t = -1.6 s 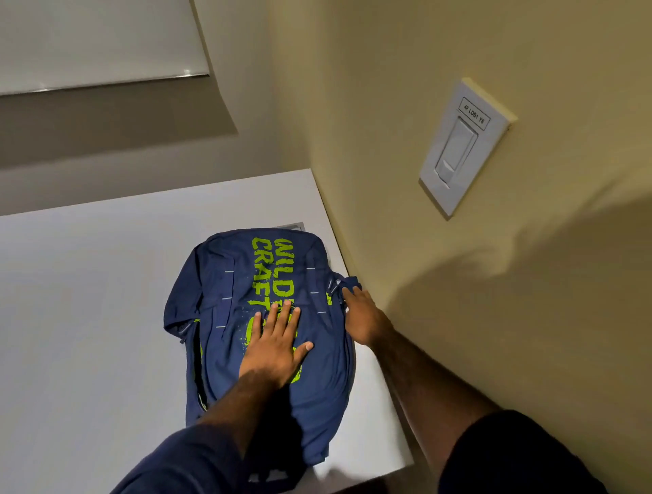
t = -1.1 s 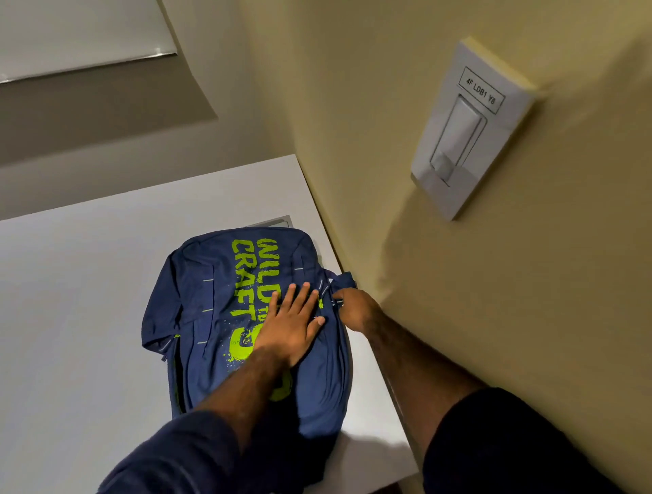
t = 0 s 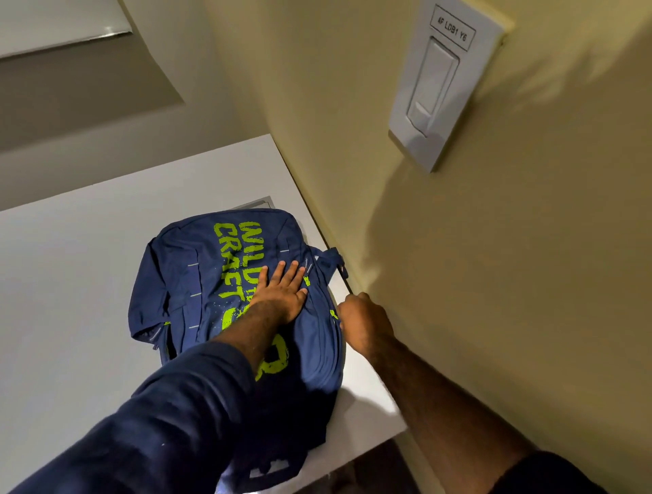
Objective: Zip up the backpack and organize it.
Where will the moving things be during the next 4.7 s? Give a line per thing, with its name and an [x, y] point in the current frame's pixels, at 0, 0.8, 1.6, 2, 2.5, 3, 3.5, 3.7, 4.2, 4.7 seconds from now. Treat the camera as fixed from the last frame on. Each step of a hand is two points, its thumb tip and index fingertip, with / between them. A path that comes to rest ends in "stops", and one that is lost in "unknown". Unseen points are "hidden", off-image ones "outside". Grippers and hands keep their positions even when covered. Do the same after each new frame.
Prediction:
navy backpack with green lettering: [250, 324] [246, 325] [248, 320] [244, 318] [237, 335] [241, 334] [244, 338] stops
left hand: [305, 287]/[300, 264] [329, 321]/[336, 327] [332, 328]/[338, 335] [333, 331]/[341, 330] [217, 415]/[213, 423] [252, 435]/[239, 429] [240, 430]/[238, 430] [231, 438]/[232, 446] [180, 431]/[178, 436] [180, 422]/[172, 423]
right hand: [350, 315]/[345, 313] [348, 356]/[348, 351] [310, 423]/[314, 420] [221, 485]/[228, 474] [272, 435]/[275, 421] [254, 419]/[267, 419] [266, 420]/[268, 411] [259, 419]/[260, 413] [253, 426]/[257, 409] [203, 422]/[198, 403]

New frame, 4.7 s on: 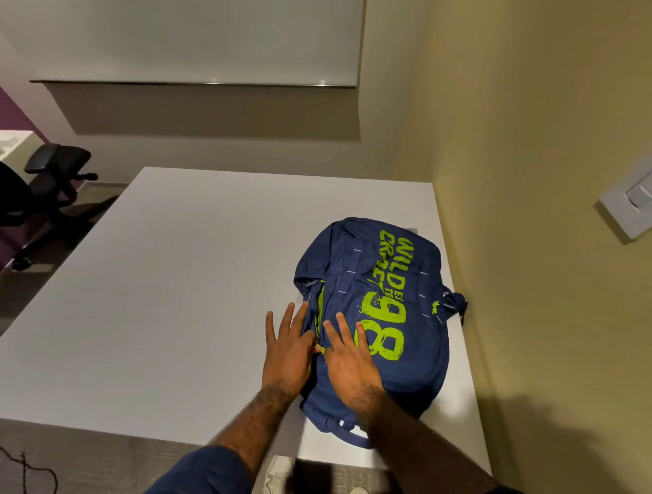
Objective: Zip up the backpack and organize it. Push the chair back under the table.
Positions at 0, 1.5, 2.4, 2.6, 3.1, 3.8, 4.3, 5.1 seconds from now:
navy backpack with green lettering: [377, 321] [373, 322] [396, 324] [393, 308] stops
left hand: [312, 351]/[310, 348] [343, 296]/[321, 281] [365, 292]/[337, 270] [363, 285]/[339, 252] [297, 270]/[276, 235] [182, 260]/[175, 233] [184, 238]/[176, 212] outside/[33, 180]
right hand: [332, 359]/[330, 345] [366, 316]/[384, 292] [398, 306]/[416, 287] [392, 293]/[409, 265] [348, 280]/[381, 256] [227, 271]/[272, 263] [224, 251]/[267, 243] [79, 260]/[162, 230]

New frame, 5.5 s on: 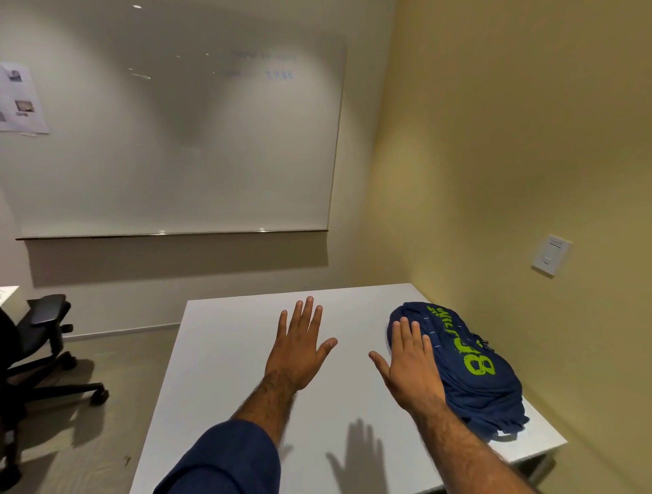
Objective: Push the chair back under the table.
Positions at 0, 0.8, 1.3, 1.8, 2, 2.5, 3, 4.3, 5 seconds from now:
left hand: [333, 336]/[317, 302] [420, 462]/[406, 388] outside unknown
right hand: [375, 349]/[400, 321] outside outside unknown

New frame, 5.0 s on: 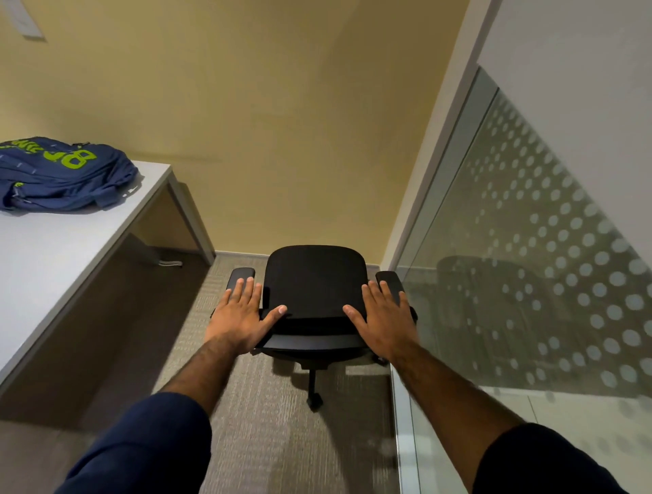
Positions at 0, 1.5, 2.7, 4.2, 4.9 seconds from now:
black wheeled office chair: [314, 320] [239, 326] [203, 305] [183, 273] [170, 263]
left hand: [282, 306]/[257, 280] [171, 321]/[142, 299] [138, 286]/[98, 280] [143, 233]/[96, 246] [128, 217]/[85, 231]
right hand: [348, 304]/[367, 282] [252, 298]/[270, 269] [209, 255]/[220, 232] [190, 192]/[186, 188] [171, 176]/[164, 173]

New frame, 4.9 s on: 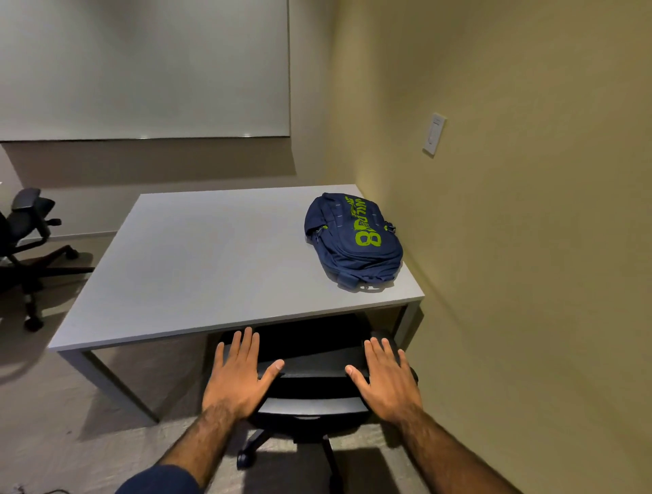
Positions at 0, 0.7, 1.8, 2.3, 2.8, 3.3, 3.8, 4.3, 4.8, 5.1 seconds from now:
black wheeled office chair: [311, 381] [343, 363] [339, 354] [339, 346] [335, 337] [333, 328] [332, 321] [333, 316] stops
left hand: [278, 358]/[253, 329] [310, 347]/[277, 324] [307, 334]/[275, 314] [307, 326]/[277, 306] [307, 314]/[277, 296] [307, 305]/[278, 287] [308, 297]/[279, 280] [310, 290]/[282, 275] [307, 287]/[280, 272] [305, 284]/[278, 269]
right hand: [352, 363]/[369, 336] [381, 340]/[384, 314] [374, 329]/[381, 307] [373, 320]/[380, 300] [367, 311]/[378, 290] [363, 303]/[376, 283] [362, 296]/[374, 278] [364, 287]/[374, 271] [362, 285]/[372, 269] [360, 283]/[371, 267]

